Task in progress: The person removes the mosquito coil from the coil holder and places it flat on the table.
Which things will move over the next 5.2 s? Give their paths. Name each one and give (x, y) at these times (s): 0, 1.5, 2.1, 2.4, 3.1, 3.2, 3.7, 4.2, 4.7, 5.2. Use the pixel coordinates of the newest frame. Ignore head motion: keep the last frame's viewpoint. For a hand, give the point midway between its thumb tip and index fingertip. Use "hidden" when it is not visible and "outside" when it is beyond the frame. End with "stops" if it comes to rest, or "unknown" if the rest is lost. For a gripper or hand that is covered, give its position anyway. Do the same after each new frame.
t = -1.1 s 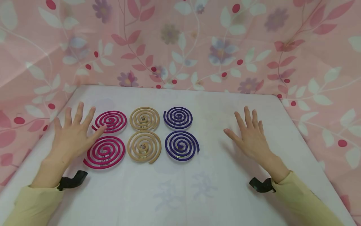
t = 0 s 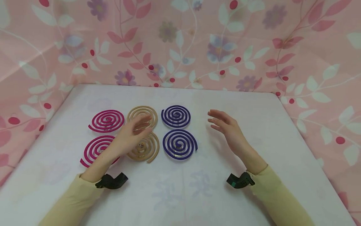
purple mosquito coil: (180, 144) (180, 144) (180, 144) (181, 143) (180, 142) (181, 141) (184, 136) (193, 113) (204, 98) (210, 100)
left hand: (149, 123) (163, 140) (163, 141) (163, 141) (163, 138) (163, 138) (163, 131) (171, 110) (184, 93) (190, 96)
right hand: (211, 115) (195, 132) (193, 133) (194, 132) (194, 131) (194, 131) (201, 125) (213, 103) (223, 91) (228, 93)

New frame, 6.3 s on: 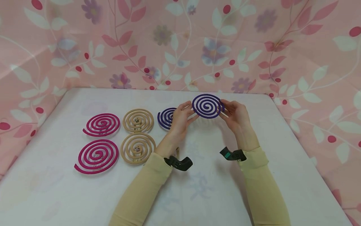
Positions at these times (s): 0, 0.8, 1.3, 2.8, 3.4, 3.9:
purple mosquito coil: (208, 106) (206, 111) (207, 114) (204, 115) stops
left hand: (190, 105) (193, 113) (195, 117) (195, 116) (198, 110) (168, 105)
right hand: (225, 101) (220, 108) (220, 111) (218, 111) (219, 104) (214, 92)

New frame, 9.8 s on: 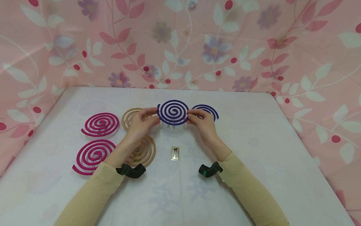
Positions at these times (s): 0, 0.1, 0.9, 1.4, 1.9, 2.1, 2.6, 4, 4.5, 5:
purple mosquito coil: (173, 112) (173, 112) (174, 113) (191, 123) (207, 132) (208, 134) (210, 136) (211, 138) (208, 136) (206, 137)
left hand: (156, 113) (156, 112) (157, 114) (174, 121) (191, 130) (193, 132) (196, 135) (198, 141) (196, 139) (196, 138)
right hand: (186, 114) (186, 113) (188, 112) (205, 121) (220, 130) (222, 132) (224, 133) (226, 134) (224, 134) (222, 135)

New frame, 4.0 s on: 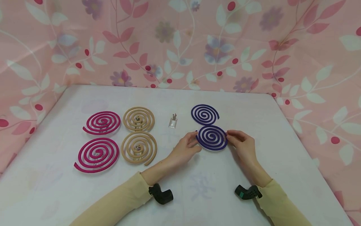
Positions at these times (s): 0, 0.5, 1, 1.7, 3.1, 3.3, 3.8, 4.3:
left hand: (199, 140) (197, 138) (197, 138) (196, 137) (142, 136) (127, 132) (120, 134) (123, 137)
right hand: (227, 134) (225, 134) (223, 135) (222, 135) (195, 129) (181, 121) (158, 121) (154, 135)

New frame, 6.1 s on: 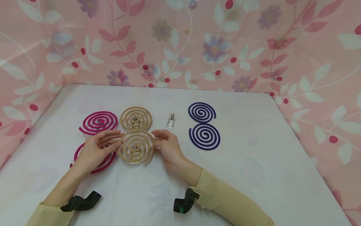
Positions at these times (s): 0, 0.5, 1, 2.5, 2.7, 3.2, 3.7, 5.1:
beige mosquito coil: (136, 147) (135, 140) (136, 137) (187, 144) (195, 148) (210, 144) (211, 145) (211, 163)
left hand: (119, 138) (115, 135) (115, 135) (168, 144) (177, 148) (193, 141) (195, 145) (197, 157)
right hand: (150, 141) (150, 137) (150, 135) (203, 141) (211, 143) (225, 140) (225, 140) (221, 151)

